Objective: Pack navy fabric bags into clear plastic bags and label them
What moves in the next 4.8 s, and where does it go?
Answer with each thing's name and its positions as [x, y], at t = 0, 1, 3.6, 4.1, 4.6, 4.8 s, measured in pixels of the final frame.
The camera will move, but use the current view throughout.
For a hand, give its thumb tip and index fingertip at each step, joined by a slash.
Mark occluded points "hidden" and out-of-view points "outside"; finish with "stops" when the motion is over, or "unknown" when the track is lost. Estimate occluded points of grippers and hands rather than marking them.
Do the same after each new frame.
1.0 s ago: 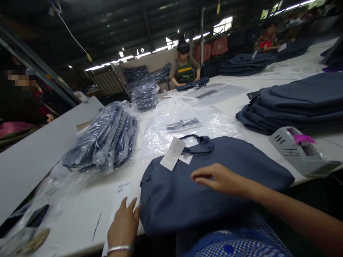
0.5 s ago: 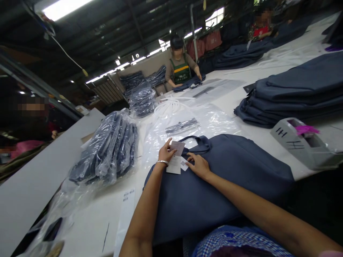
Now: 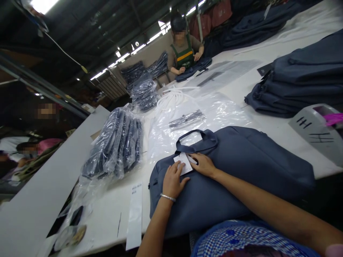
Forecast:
navy fabric bag: [225, 178] [225, 178] [210, 175] [148, 56] [204, 183] [202, 182]
paper hang tags: [183, 163] [183, 170] [182, 174] hidden hidden hidden
left hand: [188, 178]/[185, 164] [191, 173]/[195, 176] [203, 175]/[200, 166] unknown
right hand: [190, 163]/[187, 154] [191, 166]/[187, 164] [229, 195]/[220, 191] [227, 194]/[212, 187] [215, 217]/[197, 194] [218, 224]/[201, 197]

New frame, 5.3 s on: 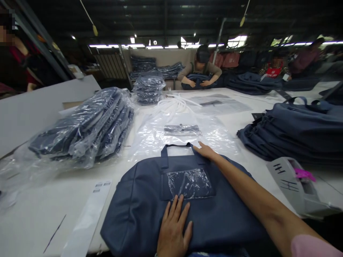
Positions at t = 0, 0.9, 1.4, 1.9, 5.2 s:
clear plastic bag: [182, 133] [182, 133] [192, 138] [187, 138] hidden
left hand: [187, 221]/[190, 203] [182, 199]/[189, 189] [174, 154]/[173, 151] [174, 145]/[173, 148] unknown
right hand: [192, 143]/[195, 138] [173, 168]/[170, 170] [170, 174]/[169, 178] [183, 157]/[179, 154] unknown

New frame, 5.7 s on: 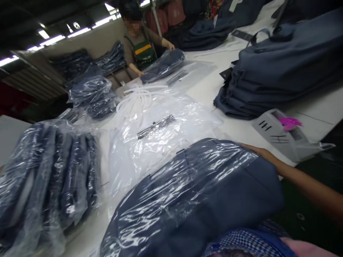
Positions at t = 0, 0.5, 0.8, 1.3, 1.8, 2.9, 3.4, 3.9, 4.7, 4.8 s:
navy fabric bag: hidden [198, 209] [199, 210] [199, 217] [195, 224] [170, 200] [156, 206] [152, 192] [166, 201] [166, 202]
clear plastic bag: hidden [175, 170] [178, 175] [185, 184] [183, 187] [187, 164] [182, 157] [180, 148] [185, 161] [184, 162]

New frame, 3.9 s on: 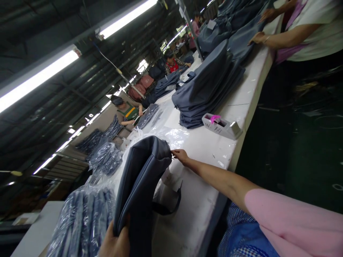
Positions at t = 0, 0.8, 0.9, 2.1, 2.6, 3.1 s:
navy fabric bag: [137, 200] [147, 204] [147, 204] [147, 200] [149, 204] [160, 205]
clear plastic bag: [166, 168] [172, 176] [172, 177] [164, 198] [166, 202] hidden
left hand: [125, 215]/[123, 219] [140, 208]/[134, 201] [139, 207]/[133, 201] [145, 205]/[139, 193] [150, 210]/[145, 195] [165, 220]/[162, 198]
right hand: [171, 150]/[171, 151] [178, 167]/[179, 167] [176, 169]/[176, 171] [171, 196]/[163, 193] [173, 192]/[170, 190] unknown

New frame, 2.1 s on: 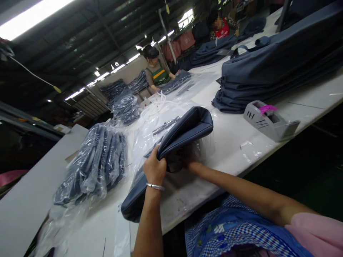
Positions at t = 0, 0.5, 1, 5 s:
navy fabric bag: [166, 153] [167, 157] [175, 163] [177, 155]
clear plastic bag: [174, 161] [173, 164] hidden [184, 169]
left hand: [162, 156]/[159, 145] [165, 162]/[163, 149] [175, 175]/[176, 159] [155, 211]/[150, 201]

